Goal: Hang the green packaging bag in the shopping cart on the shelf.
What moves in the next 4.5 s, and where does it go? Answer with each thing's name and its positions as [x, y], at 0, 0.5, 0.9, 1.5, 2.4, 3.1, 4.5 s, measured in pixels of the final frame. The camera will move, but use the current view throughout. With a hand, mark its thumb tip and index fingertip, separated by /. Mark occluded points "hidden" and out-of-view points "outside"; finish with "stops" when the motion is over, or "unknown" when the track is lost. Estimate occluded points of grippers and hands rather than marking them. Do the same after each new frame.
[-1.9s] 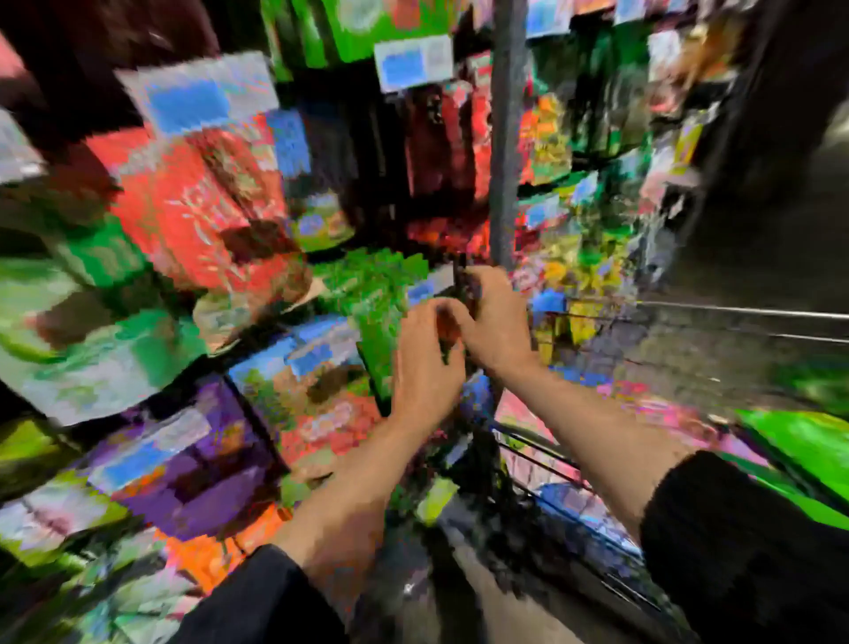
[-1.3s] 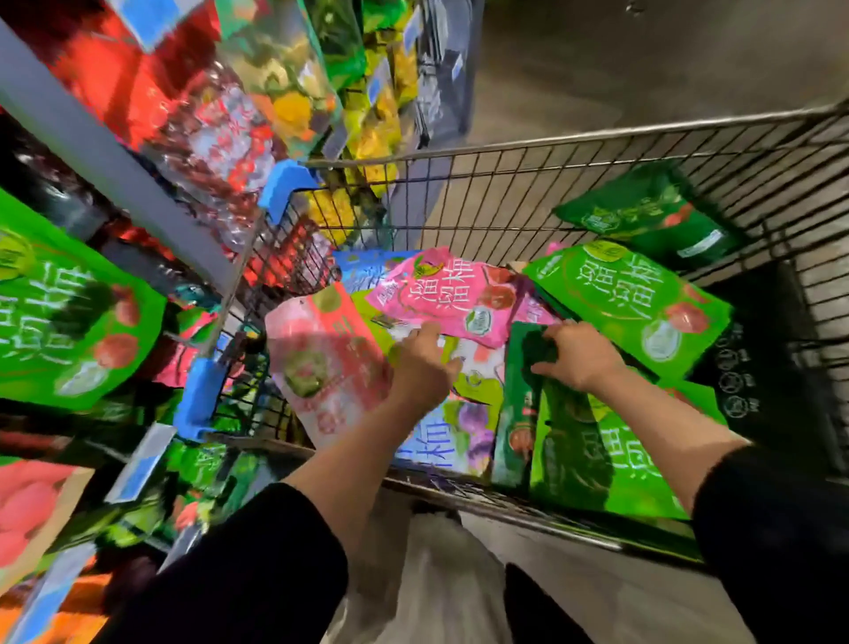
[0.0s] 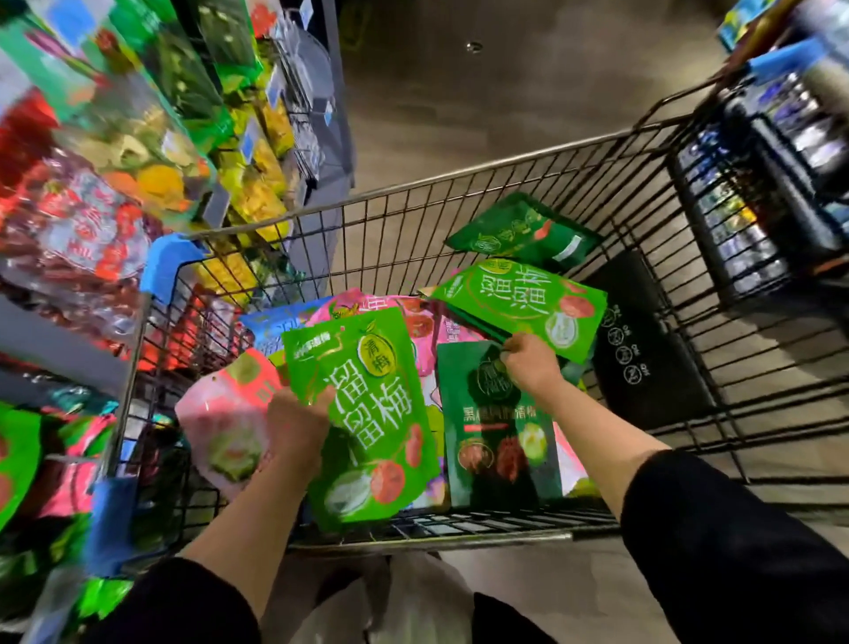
bright green plum bag: [362, 416] [375, 419] [367, 418] [354, 389] hidden hidden hidden
dark green plum bag: [497, 425] [488, 409] [484, 404] [494, 363] hidden hidden hidden
left hand: [337, 385]/[318, 403] [346, 389]/[328, 391] [336, 388]/[318, 387] [323, 363]/[306, 376] unknown
right hand: [501, 356]/[499, 352] [450, 400]/[494, 364] [447, 399]/[500, 342] [462, 324]/[473, 289] unknown

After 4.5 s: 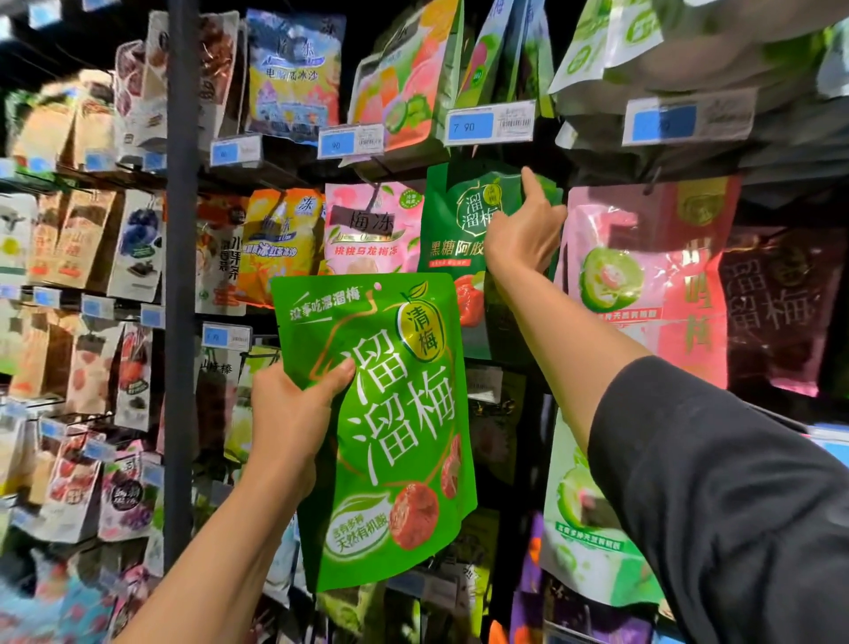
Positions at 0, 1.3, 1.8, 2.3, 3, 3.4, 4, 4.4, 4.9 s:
bright green plum bag: [382, 422] [397, 473] [735, 614] outside outside outside outside outside outside
dark green plum bag: [488, 252] [493, 259] [502, 266] [502, 266] hidden hidden hidden hidden hidden
left hand: [354, 362]/[351, 349] [370, 413]/[367, 400] [681, 508]/[678, 493] outside outside outside outside outside outside
right hand: [511, 215]/[535, 166] [504, 249]/[494, 278] [825, 442]/[814, 427] outside outside outside outside outside outside

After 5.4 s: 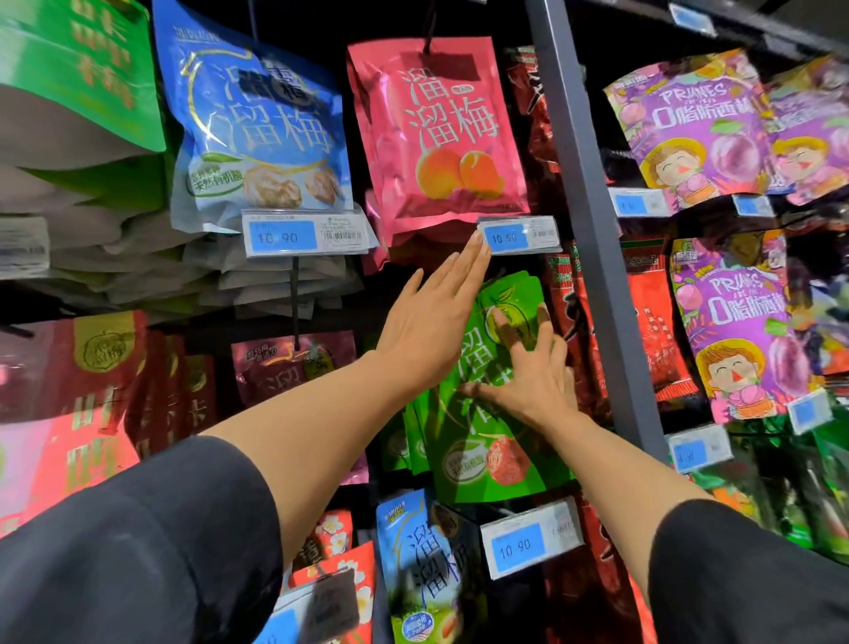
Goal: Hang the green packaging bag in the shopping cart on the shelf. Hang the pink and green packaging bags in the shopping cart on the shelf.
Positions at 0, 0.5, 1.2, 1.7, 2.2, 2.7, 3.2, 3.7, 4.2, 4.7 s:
bright green plum bag: [494, 392] [470, 405] hidden hidden hidden hidden hidden hidden hidden hidden
left hand: [438, 322]/[482, 239] [489, 437]/[485, 350] outside unknown
right hand: [461, 384]/[499, 305] [495, 435]/[524, 373] unknown

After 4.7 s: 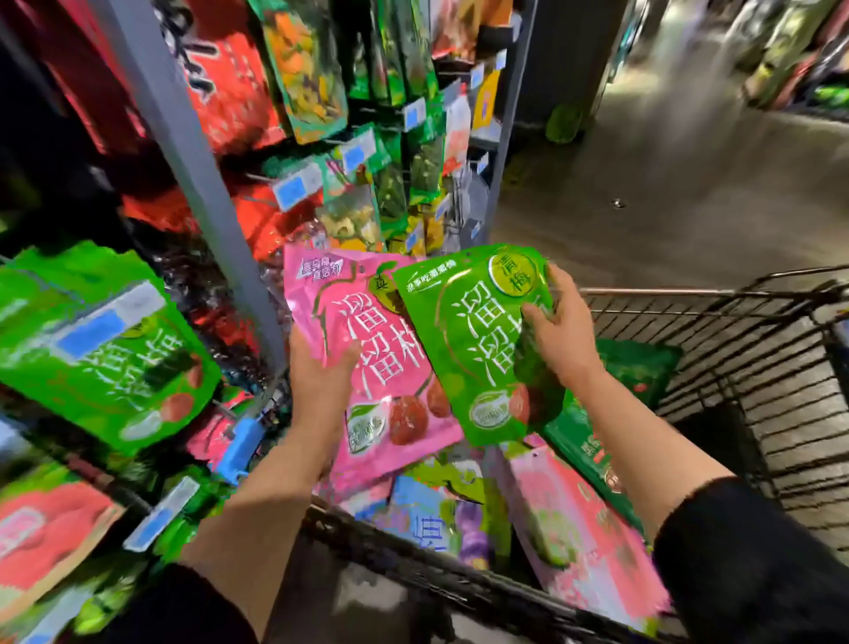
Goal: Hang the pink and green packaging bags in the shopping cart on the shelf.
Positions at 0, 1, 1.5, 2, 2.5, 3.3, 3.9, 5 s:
bright pink plum bag: [371, 365] outside outside outside hidden hidden hidden hidden
bright green plum bag: [484, 343] outside outside outside outside outside outside hidden
left hand: [360, 334]/[302, 309] outside unknown
right hand: [527, 313]/[542, 268] outside outside outside unknown

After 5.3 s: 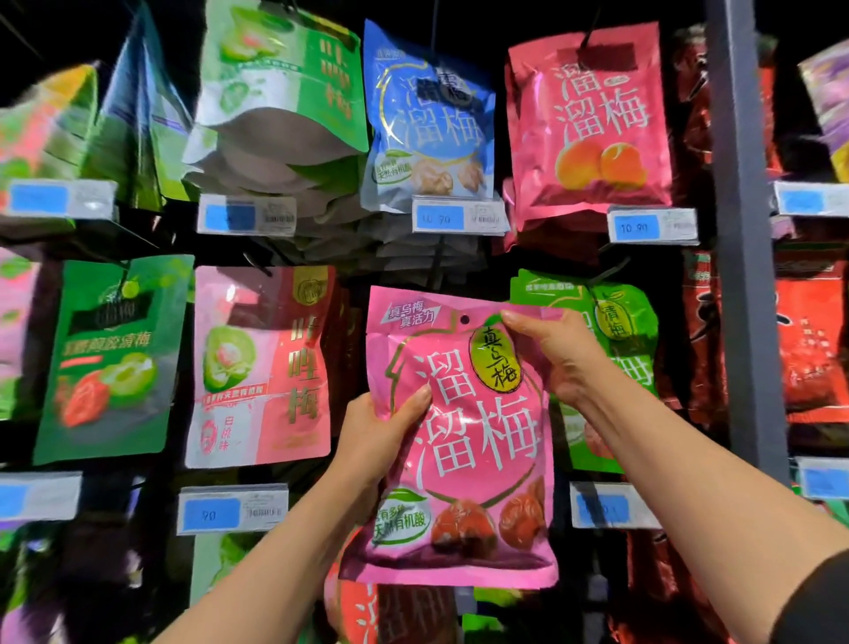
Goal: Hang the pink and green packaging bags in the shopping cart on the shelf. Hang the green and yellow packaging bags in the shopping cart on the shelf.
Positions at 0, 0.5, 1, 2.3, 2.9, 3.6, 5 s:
bright pink plum bag: [458, 438] [423, 361] [437, 358] [429, 361] stops
left hand: [430, 392]/[428, 393] [398, 260]/[424, 203] [389, 262]/[427, 211] [506, 489]/[496, 408] outside unknown
right hand: [496, 323]/[498, 320] [467, 259]/[482, 247] [472, 262]/[476, 244] [527, 459]/[533, 450] unknown

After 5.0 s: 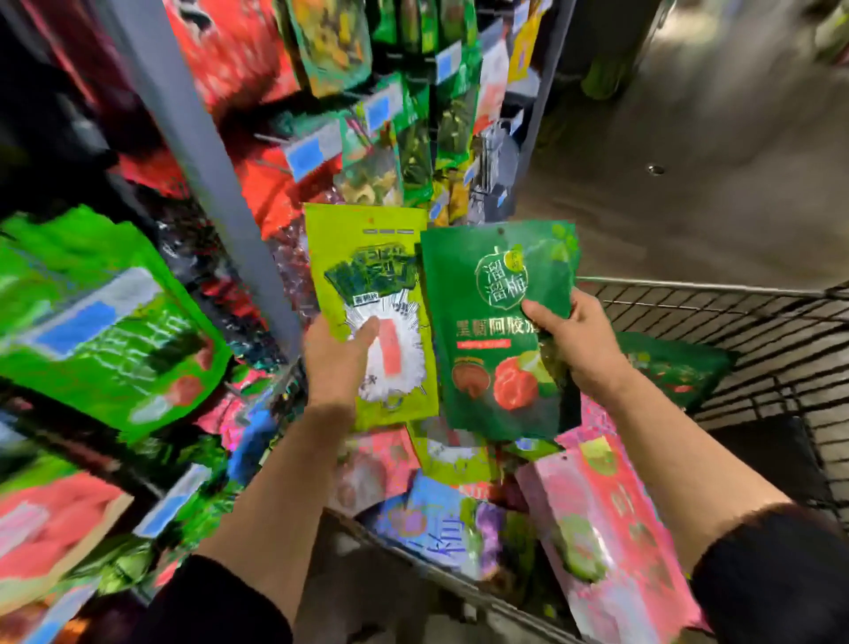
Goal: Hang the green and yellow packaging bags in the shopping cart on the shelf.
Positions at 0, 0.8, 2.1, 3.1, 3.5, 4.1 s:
right hand: [524, 310]/[521, 301] outside unknown

